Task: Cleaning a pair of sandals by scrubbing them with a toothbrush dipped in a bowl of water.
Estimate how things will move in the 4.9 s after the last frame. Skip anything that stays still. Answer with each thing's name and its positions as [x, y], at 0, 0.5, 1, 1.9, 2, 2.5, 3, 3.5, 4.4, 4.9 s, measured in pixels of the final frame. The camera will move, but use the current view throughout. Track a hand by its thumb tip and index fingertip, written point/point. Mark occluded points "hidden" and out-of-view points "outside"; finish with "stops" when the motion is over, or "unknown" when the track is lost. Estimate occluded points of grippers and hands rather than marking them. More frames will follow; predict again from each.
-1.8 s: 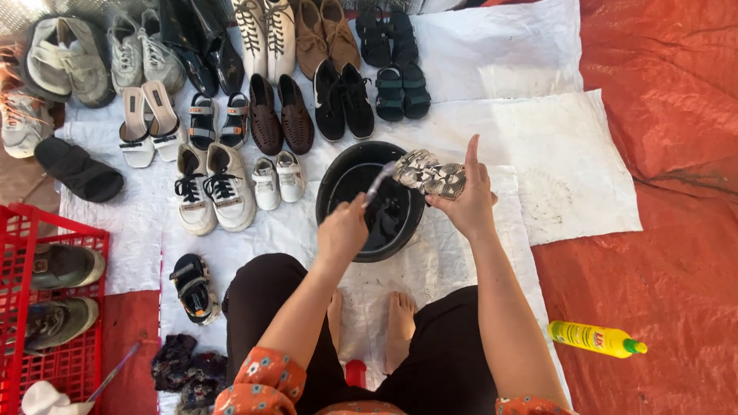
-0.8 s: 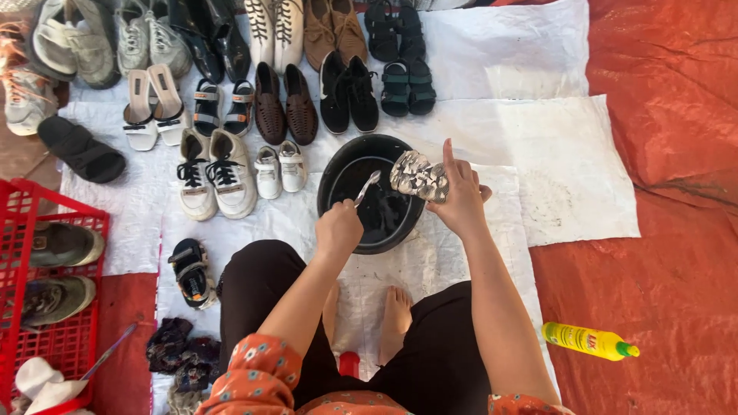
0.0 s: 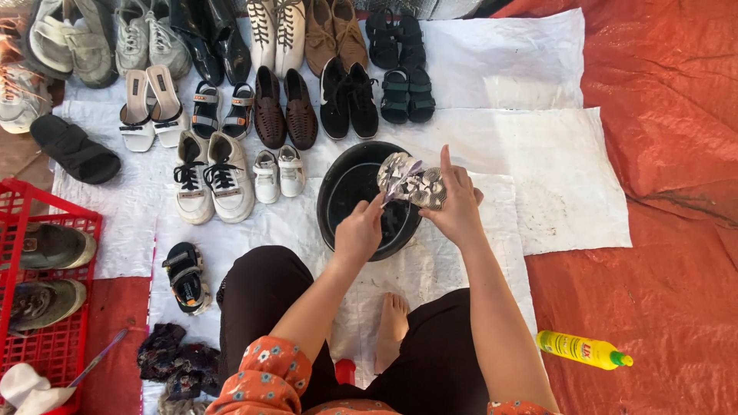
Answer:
purple and white toothbrush: [391, 189] [378, 181] [362, 227] [387, 204] [374, 200] [384, 200] [367, 211] [364, 202] [370, 192] [360, 211]
black and orange child's sandal with camouflage sole: [417, 183] [418, 183] [426, 187] [425, 181] [425, 183] [433, 180] [432, 181] [431, 191] [412, 189] [416, 186]
left hand: [381, 213]/[383, 195] [371, 205]/[371, 189] [346, 239]/[348, 247] [375, 231]/[377, 220] [367, 225]/[368, 216] [374, 227]/[375, 216] [360, 236]/[356, 221] [362, 222]/[365, 221] [368, 215]/[368, 208] [353, 231]/[348, 221]
right hand: [421, 213]/[445, 147] [422, 215]/[447, 149] [429, 216]/[451, 153] [425, 208]/[460, 145] [426, 209]/[458, 145] [432, 208]/[472, 144] [434, 211]/[466, 146] [435, 220]/[451, 156] [418, 219]/[430, 153] [420, 215]/[441, 150]

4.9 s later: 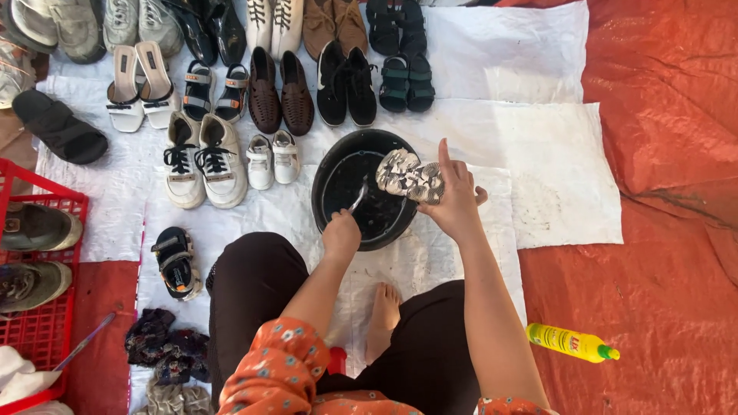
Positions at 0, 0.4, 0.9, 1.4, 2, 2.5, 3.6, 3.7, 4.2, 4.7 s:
purple and white toothbrush: [356, 202] [361, 209] [379, 198] [382, 191] [375, 190] [361, 203] [380, 193] [362, 191] [366, 187] [363, 200]
left hand: [349, 222]/[344, 212] [353, 226]/[349, 230] [367, 226]/[368, 208] [369, 220]/[371, 198] [365, 215]/[366, 197] [351, 219]/[349, 214] [356, 217]/[363, 202] [347, 215]/[349, 201] [356, 213]/[357, 197] [352, 216]/[351, 207]
right hand: [419, 209]/[442, 143] [422, 210]/[445, 147] [416, 202]/[451, 140] [420, 204]/[453, 139] [418, 212]/[433, 147] [419, 212]/[434, 146] [417, 196]/[463, 147] [420, 194]/[466, 146] [436, 179]/[439, 173] [439, 178]/[443, 179]

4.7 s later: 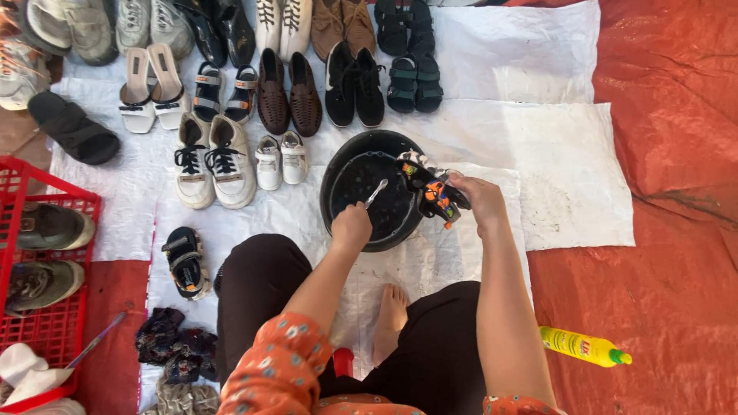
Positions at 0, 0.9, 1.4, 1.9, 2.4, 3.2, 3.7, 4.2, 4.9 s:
purple and white toothbrush: [371, 199] [396, 192] [384, 183] [397, 184] [399, 184] [369, 208] [352, 182] [396, 175] [371, 171]
black and orange child's sandal with camouflage sole: [432, 187] [428, 192] [429, 192] [432, 191] [430, 190] [416, 193] [433, 179] [435, 181] [429, 175]
left hand: [360, 215]/[359, 207] [384, 223]/[388, 205] [374, 212]/[376, 197] [387, 216]/[390, 197] [387, 217]/[391, 195] [363, 224]/[357, 220] [358, 211]/[357, 205] [382, 207]/[384, 187] [369, 198]/[371, 188]
right hand: [448, 178]/[453, 179] [431, 175]/[444, 181] [442, 175]/[451, 183] [445, 173]/[454, 181] [442, 173]/[451, 180] [420, 183]/[428, 179] [453, 165]/[454, 172] [453, 166]/[452, 173] [452, 163]/[445, 178]

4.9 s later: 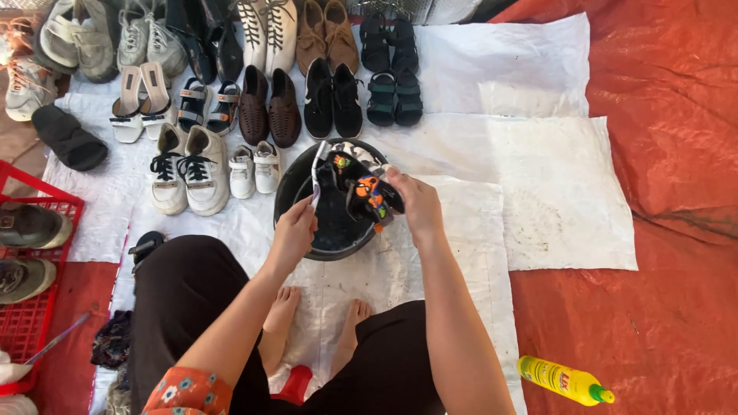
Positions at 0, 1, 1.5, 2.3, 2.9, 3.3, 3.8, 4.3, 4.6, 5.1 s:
purple and white toothbrush: [315, 179] [311, 200] [319, 174] [283, 130] [305, 129] [298, 171] [315, 206] [293, 190] [295, 186] [305, 211]
black and orange child's sandal with camouflage sole: [363, 182] [377, 173] [344, 177] [343, 184] [337, 194] [350, 208] [364, 204] [364, 207] [352, 203] [355, 181]
left hand: [310, 207]/[317, 198] [290, 210]/[290, 214] [296, 192]/[302, 189] [285, 161]/[293, 154] [312, 173]/[312, 164] [295, 196]/[289, 180] [294, 224]/[303, 213] [258, 181]/[275, 180] [263, 179]/[279, 178] [292, 220]/[288, 223]
right hand: [383, 169]/[385, 187] [403, 167]/[404, 179] [366, 170]/[373, 170] [375, 187]/[366, 197] [338, 195]/[348, 181] [355, 207]/[359, 184] [372, 200]/[378, 178] [372, 199]/[374, 174] [359, 195]/[358, 170] [368, 182]/[375, 165]

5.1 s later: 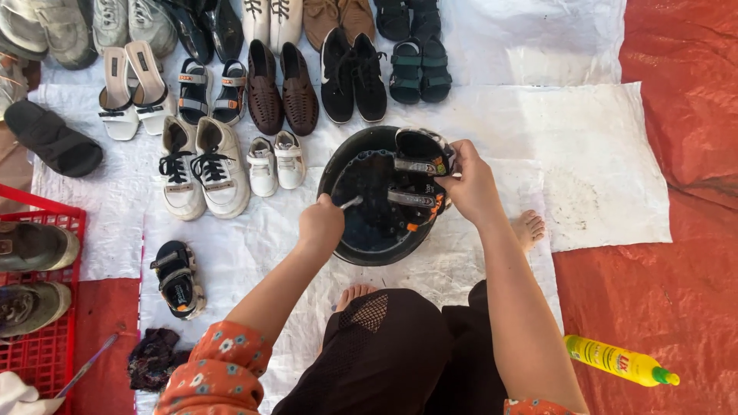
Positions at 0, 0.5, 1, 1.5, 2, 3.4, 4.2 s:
purple and white toothbrush: [346, 205] [365, 174] [372, 187] [387, 191] [372, 224] [393, 195] [359, 210]
black and orange child's sandal with camouflage sole: [421, 176] [408, 177] [408, 170] [417, 180] [428, 181] [440, 177] [448, 169]
left hand: [333, 216]/[328, 219] [357, 217]/[363, 195] [368, 228]/[373, 203] [379, 229]/[380, 208] [361, 227]/[358, 233] [382, 232]/[383, 204] [343, 220]/[345, 213]
right hand: [437, 177]/[444, 157] [425, 176]/[427, 157] [426, 176]/[431, 145] [433, 167]/[439, 162] [459, 177]/[461, 165] [468, 179]/[475, 171] [479, 168]/[491, 162]

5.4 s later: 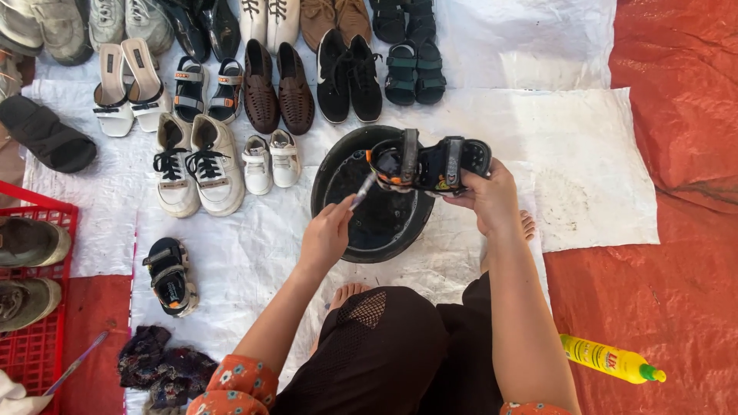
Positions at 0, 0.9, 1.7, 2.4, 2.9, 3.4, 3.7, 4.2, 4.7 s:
purple and white toothbrush: [361, 194] [359, 192] [396, 201] [363, 193] [374, 193] [365, 191] [405, 173] [388, 167] [381, 179]
black and orange child's sandal with camouflage sole: [429, 165] [435, 163] [445, 164] [440, 164] [429, 166] [446, 170] [416, 171] [396, 159] [397, 152]
left hand: [348, 213]/[356, 197] [347, 221]/[349, 201] [369, 225]/[378, 208] [349, 226]/[352, 203] [364, 229]/[366, 204] [349, 226]/[354, 203] [385, 207]/[392, 183] [368, 204]/[376, 178] [360, 214]/[370, 189]
right hand: [455, 170]/[467, 161] [460, 173]/[472, 164] [482, 175]/[489, 164] [478, 178]/[477, 170] [460, 178]/[462, 174] [473, 185]/[491, 151] [438, 188]/[448, 143] [428, 172]/[436, 137] [434, 164]/[430, 145]

